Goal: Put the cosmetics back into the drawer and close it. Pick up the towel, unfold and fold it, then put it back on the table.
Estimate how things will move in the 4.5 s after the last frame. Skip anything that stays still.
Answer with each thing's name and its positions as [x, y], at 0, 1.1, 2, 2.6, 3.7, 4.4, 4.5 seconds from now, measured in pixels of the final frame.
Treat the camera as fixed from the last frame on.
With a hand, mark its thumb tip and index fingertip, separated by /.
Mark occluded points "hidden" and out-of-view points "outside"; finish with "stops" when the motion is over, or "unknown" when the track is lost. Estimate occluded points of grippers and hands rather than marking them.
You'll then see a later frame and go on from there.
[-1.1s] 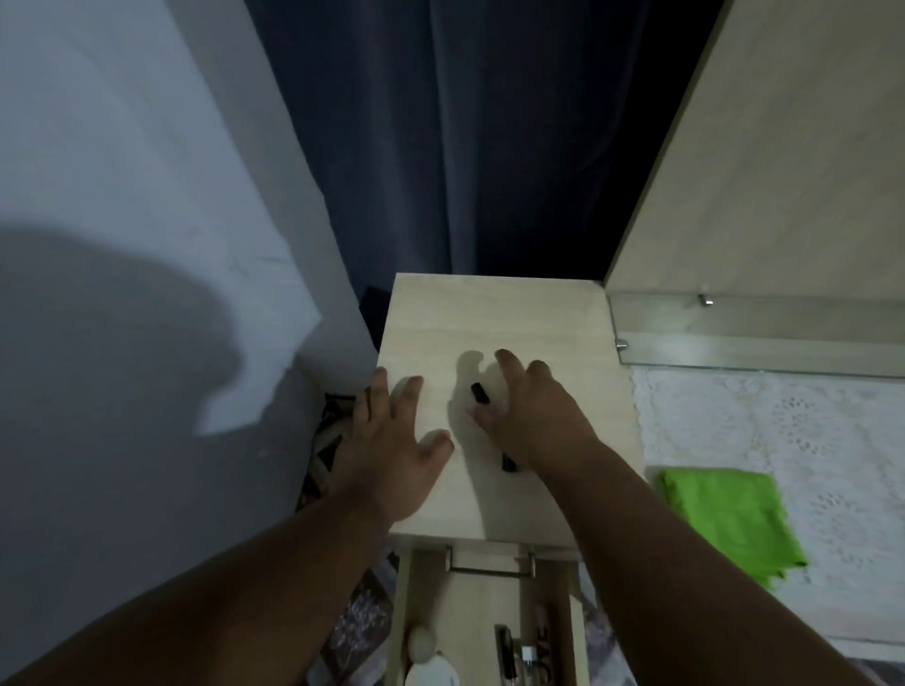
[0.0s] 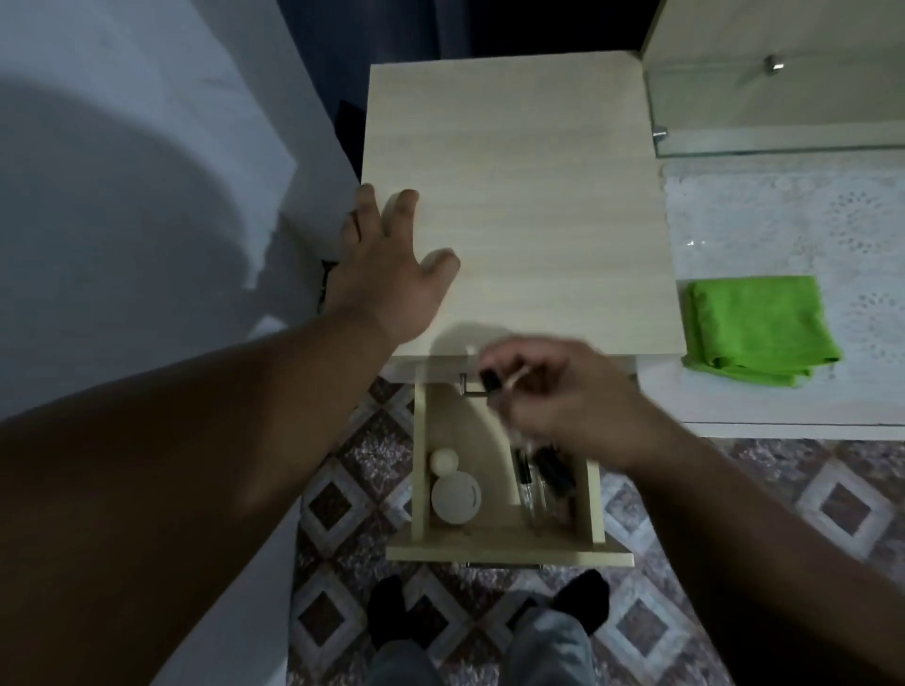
slim cosmetic tube with black cap: [503, 406] [509, 481] hidden hidden hidden hidden hidden
light wooden drawer: [503, 488] [503, 488] [517, 404] hidden hidden hidden hidden
green towel: [759, 328] [759, 328] [759, 328] [759, 328] outside outside outside
left hand: [443, 249]/[405, 189] [443, 248]/[408, 190] [443, 248]/[410, 190] [448, 253]/[425, 218] outside outside outside
right hand: [491, 408]/[469, 378] [545, 578]/[540, 608] [549, 456]/[542, 456] [731, 426]/[710, 413] outside unknown

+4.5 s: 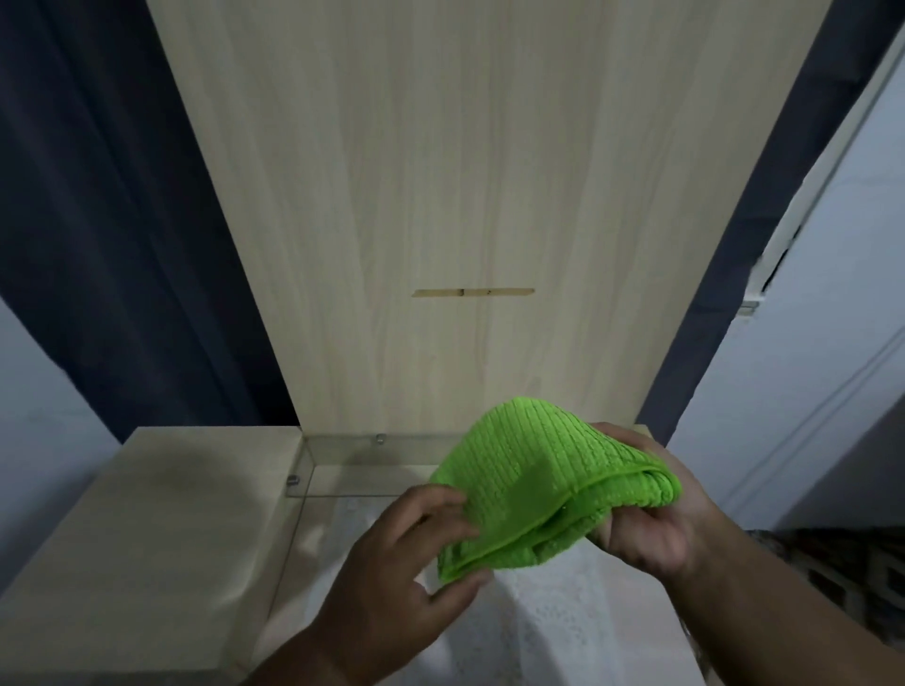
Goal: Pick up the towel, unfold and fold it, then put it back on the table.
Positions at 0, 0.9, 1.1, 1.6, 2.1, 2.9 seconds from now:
green towel: [544, 484] [469, 640] [457, 642] [464, 639] [465, 651] [469, 596]
left hand: [490, 571]/[478, 524] [420, 556]/[423, 563] [394, 551]/[362, 504] [393, 619]/[381, 569] [385, 643]/[374, 632] [406, 684]/[405, 656]
right hand: [560, 444]/[542, 451] [530, 574]/[488, 619] [514, 617]/[495, 612] [494, 617]/[487, 586] [544, 634]/[547, 597] [559, 679]/[556, 628]

